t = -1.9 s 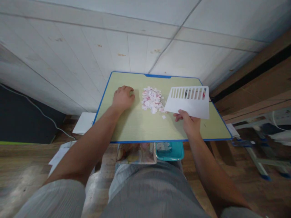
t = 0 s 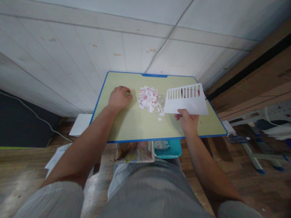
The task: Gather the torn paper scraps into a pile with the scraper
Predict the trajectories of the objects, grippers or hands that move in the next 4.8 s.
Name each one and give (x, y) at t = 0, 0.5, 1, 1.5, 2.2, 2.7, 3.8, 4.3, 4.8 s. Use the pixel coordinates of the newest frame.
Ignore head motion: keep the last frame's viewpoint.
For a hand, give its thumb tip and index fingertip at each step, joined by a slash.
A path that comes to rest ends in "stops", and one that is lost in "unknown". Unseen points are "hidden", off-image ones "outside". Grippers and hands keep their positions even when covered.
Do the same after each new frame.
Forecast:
white slotted plastic scraper: (186, 100) (183, 101) (185, 104) (175, 103) (178, 104) (177, 104) (181, 104) (184, 103) (183, 107)
left hand: (129, 95)/(130, 93) (129, 95)/(130, 93) (130, 95)/(130, 93) (129, 95)/(130, 93) (130, 95)/(130, 93) (130, 95)/(130, 93) (131, 95)/(132, 92) (139, 98)/(139, 97) (134, 94)/(135, 93)
right hand: (178, 110)/(180, 112) (178, 111)/(180, 112) (180, 114)/(182, 116) (169, 114)/(170, 121) (171, 114)/(171, 121) (170, 114)/(171, 123) (173, 114)/(174, 119) (175, 113)/(175, 118) (178, 117)/(180, 118)

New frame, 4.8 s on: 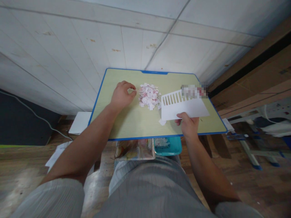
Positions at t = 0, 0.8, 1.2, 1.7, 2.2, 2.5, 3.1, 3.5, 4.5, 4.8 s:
white slotted plastic scraper: (183, 105) (189, 108) (183, 110) (178, 105) (181, 107) (180, 111) (180, 115) (176, 110) (187, 108) (190, 103)
right hand: (178, 114)/(180, 116) (184, 118)/(187, 121) (177, 119)/(179, 126) (169, 118)/(170, 125) (173, 118)/(174, 127) (174, 122)/(177, 130) (178, 124)/(181, 127) (170, 121)/(172, 129) (182, 116)/(184, 114) (180, 112)/(182, 112)

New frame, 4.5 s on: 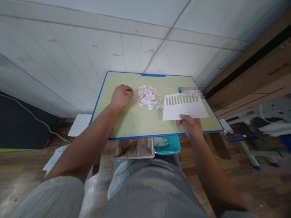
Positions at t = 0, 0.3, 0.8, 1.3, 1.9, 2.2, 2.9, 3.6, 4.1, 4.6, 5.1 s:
white slotted plastic scraper: (184, 107) (187, 103) (183, 101) (176, 107) (176, 101) (175, 103) (174, 117) (167, 113) (166, 116) stops
left hand: (131, 93)/(133, 93) (128, 90)/(129, 91) (127, 91)/(127, 90) (128, 91)/(129, 91) (131, 88)/(135, 81) (133, 90)/(138, 83) (133, 90)/(138, 83) (133, 89)/(137, 85) stops
right hand: (179, 115)/(181, 113) (177, 111)/(180, 111) (174, 109)/(174, 111) (172, 118)/(172, 124) (170, 111)/(170, 120) (170, 114)/(171, 122) (166, 128)/(164, 132) (161, 125)/(162, 135) (162, 129)/(163, 136) (159, 128)/(163, 137) (161, 130)/(162, 136)

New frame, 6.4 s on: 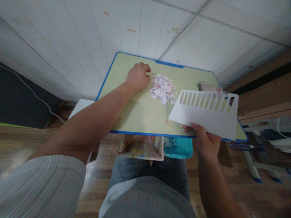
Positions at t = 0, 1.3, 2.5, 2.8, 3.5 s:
white slotted plastic scraper: (205, 113) (192, 116) (199, 108) (198, 106) (201, 101)
left hand: (145, 78)/(150, 74) (145, 77)/(150, 73) (139, 77)/(143, 74) (137, 82)/(138, 79) (139, 77)/(139, 75)
right hand: (191, 124)/(189, 131) (183, 130)/(181, 136) (190, 119)/(187, 123) (187, 116)/(182, 120) (189, 106)/(186, 111)

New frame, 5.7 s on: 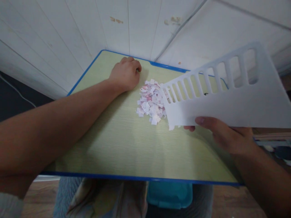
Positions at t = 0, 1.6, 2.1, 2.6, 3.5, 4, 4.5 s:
white slotted plastic scraper: hidden (201, 113) (189, 127) (196, 119) (202, 99) (205, 100) (191, 117)

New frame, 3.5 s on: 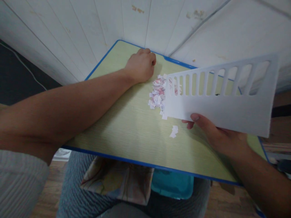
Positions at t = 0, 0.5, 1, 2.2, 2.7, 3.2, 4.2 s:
white slotted plastic scraper: (216, 97) (219, 98) (202, 113) (219, 95) (209, 108) (200, 118) (194, 127)
right hand: (189, 116)/(193, 130) (190, 118)/(193, 129) (176, 139)/(171, 131) (193, 117)/(187, 132) unknown

